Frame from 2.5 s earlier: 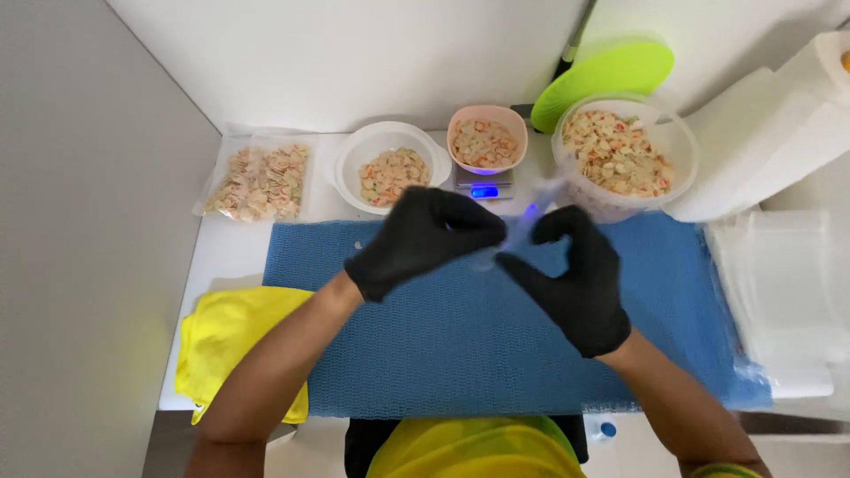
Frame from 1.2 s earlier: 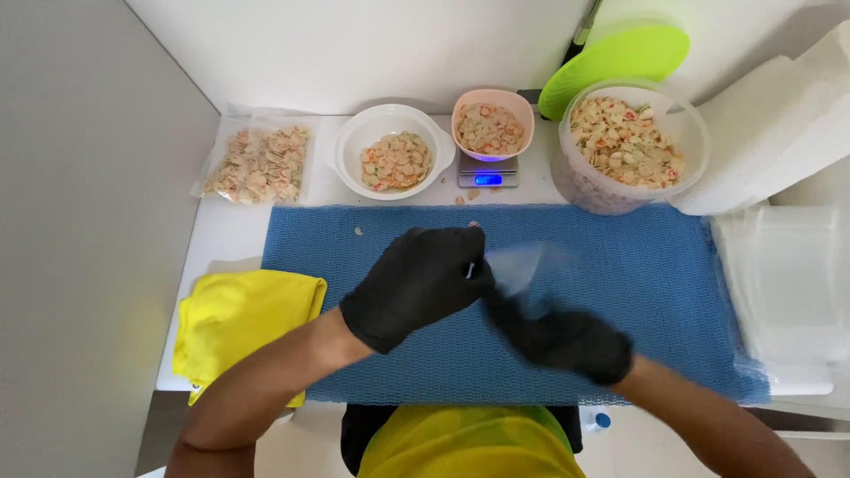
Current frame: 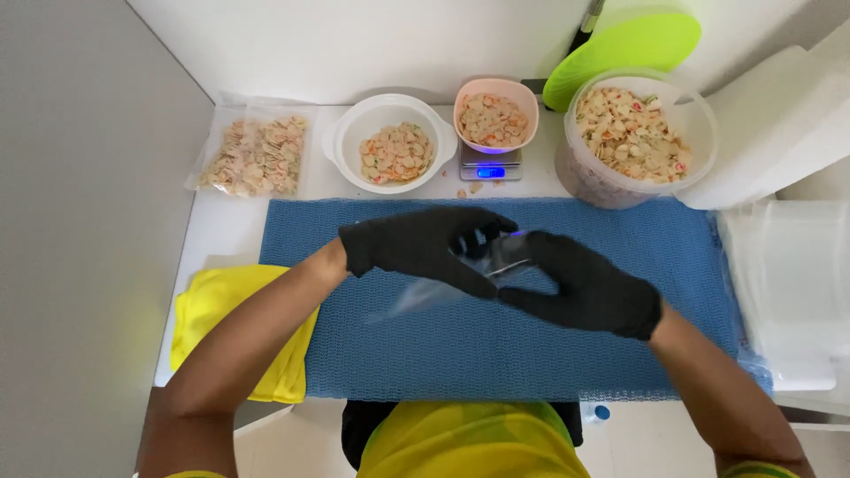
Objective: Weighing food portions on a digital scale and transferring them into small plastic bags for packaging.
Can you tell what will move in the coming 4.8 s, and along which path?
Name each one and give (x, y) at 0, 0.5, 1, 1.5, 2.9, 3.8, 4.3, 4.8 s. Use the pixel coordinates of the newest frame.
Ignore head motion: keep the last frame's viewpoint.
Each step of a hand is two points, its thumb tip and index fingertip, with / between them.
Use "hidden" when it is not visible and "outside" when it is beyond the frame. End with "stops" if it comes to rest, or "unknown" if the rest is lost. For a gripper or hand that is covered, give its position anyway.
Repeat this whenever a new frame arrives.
small clear zip bag: (458, 276) (400, 215) (388, 228) (356, 204) (407, 217) stops
pink bowl of food pieces: (495, 114) (495, 114) (500, 115) (481, 220) stops
left hand: (509, 293)/(519, 224) (436, 174)/(461, 179) (392, 167)/(431, 173) (295, 173)/(355, 122) (451, 254)/(441, 174) (454, 249)/(440, 170) (456, 247)/(439, 170) (454, 246)/(433, 172)
right hand: (504, 292)/(490, 255) (500, 154)/(499, 131) (513, 164)/(510, 161) (506, 258)/(499, 225) (472, 213)/(471, 197) (481, 188)/(485, 179) (464, 196)/(465, 180) (478, 216)/(473, 211)

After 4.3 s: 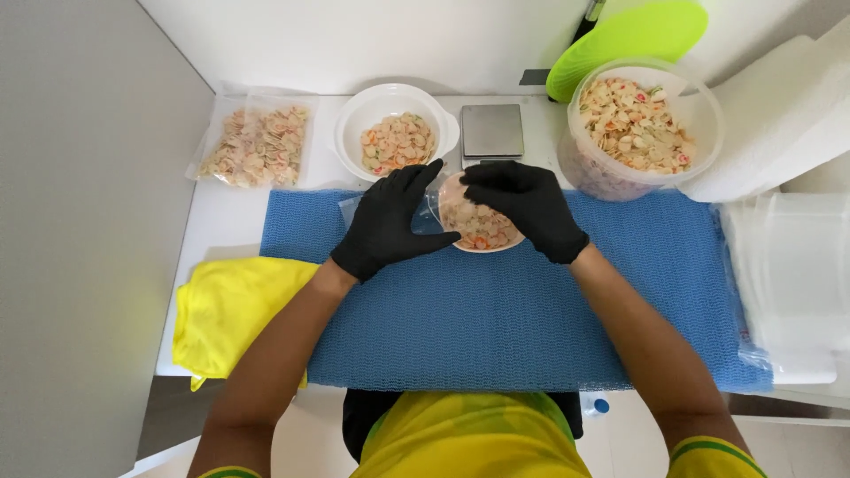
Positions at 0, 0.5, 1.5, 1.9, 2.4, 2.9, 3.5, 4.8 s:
right hand: (467, 188)/(468, 173) (481, 209)/(475, 205) (486, 212)/(482, 205) (486, 186)/(483, 176) (482, 207)/(474, 201) (480, 180)/(475, 169) (483, 207)/(475, 203) (475, 185)/(472, 175)

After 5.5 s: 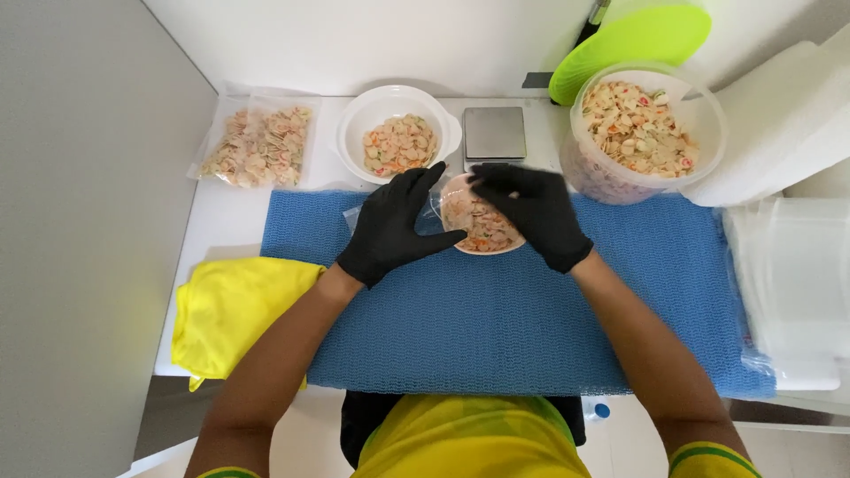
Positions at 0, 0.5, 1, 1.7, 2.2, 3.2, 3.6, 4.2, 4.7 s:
small clear zip bag: (414, 210) (413, 209) (414, 210) (415, 210) (413, 208) (412, 204) (409, 205) (412, 210) (396, 204)
left hand: (463, 235)/(441, 164) (462, 237)/(441, 163) (463, 236)/(441, 165) (463, 236)/(441, 165) (461, 235)/(440, 163) (463, 232)/(440, 159) (460, 232)/(436, 160) (461, 235)/(441, 163) (447, 220)/(417, 139)
right hand: (472, 183)/(470, 176) (477, 213)/(467, 205) (494, 207)/(485, 196) (493, 187)/(492, 177) (483, 180)/(483, 162) (475, 198)/(470, 183) (482, 215)/(479, 208) (465, 195)/(462, 182) (469, 226)/(465, 202)

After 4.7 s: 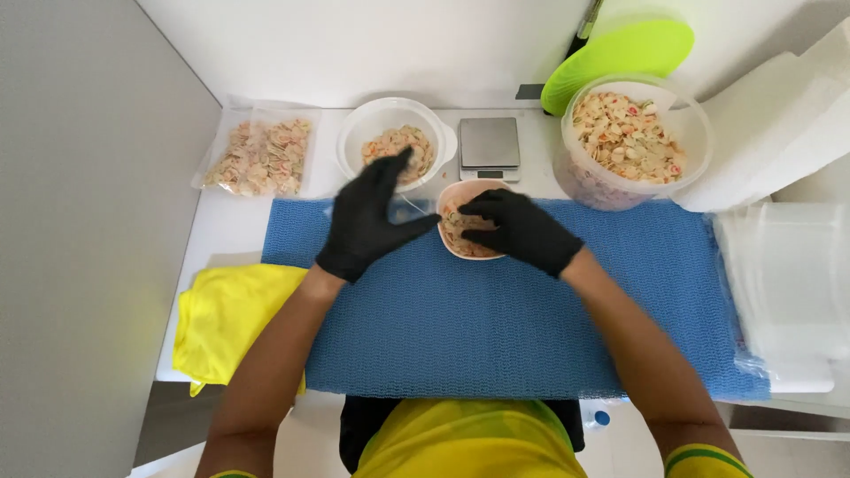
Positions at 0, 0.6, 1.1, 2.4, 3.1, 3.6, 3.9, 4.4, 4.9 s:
left hand: (442, 225)/(413, 147) (453, 238)/(432, 170) stops
right hand: (464, 231)/(460, 208) (476, 194)/(473, 188) (464, 223)/(463, 214) (481, 218)/(478, 215) (472, 228)/(469, 215) (465, 196)/(463, 185) (479, 235)/(478, 223) (469, 200)/(468, 191) (482, 217)/(476, 210)

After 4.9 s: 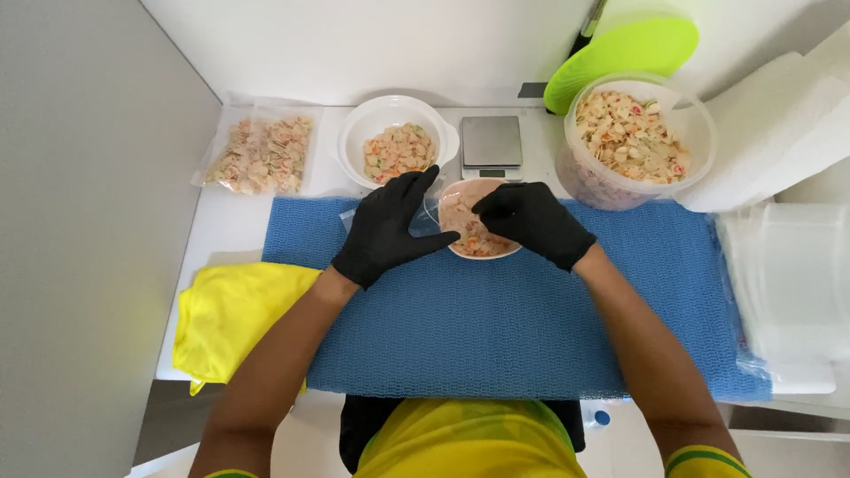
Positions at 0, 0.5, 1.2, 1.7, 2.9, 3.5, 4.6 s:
small clear zip bag: (409, 211) (411, 213) (411, 215) (411, 214) (409, 214) (362, 212) (408, 210)
left hand: (455, 238)/(435, 168) (457, 240)/(436, 170) (456, 242)/(436, 169) (457, 240)/(437, 169) (456, 239)/(436, 169) (345, 173)/(351, 126) (456, 236)/(432, 161)
right hand: (483, 217)/(478, 210) (474, 228)/(473, 216) (477, 188)/(474, 177) (475, 223)/(475, 218) (465, 193)/(458, 182) (466, 230)/(466, 216) (477, 206)/(481, 201)

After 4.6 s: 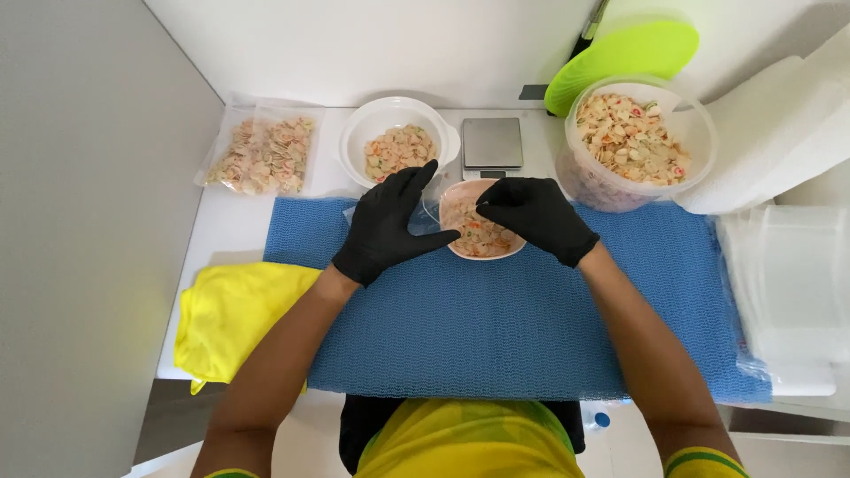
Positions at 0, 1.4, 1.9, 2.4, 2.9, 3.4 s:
left hand: (457, 236)/(434, 161) (453, 232)/(428, 160) (463, 239)/(442, 170) (440, 213)/(410, 146) (462, 237)/(440, 170) (452, 226)/(428, 161)
right hand: (478, 207)/(482, 201) (481, 235)/(476, 221) (470, 194)/(466, 181) (465, 237)/(457, 226) (476, 184)/(476, 172) (485, 223)/(475, 220)

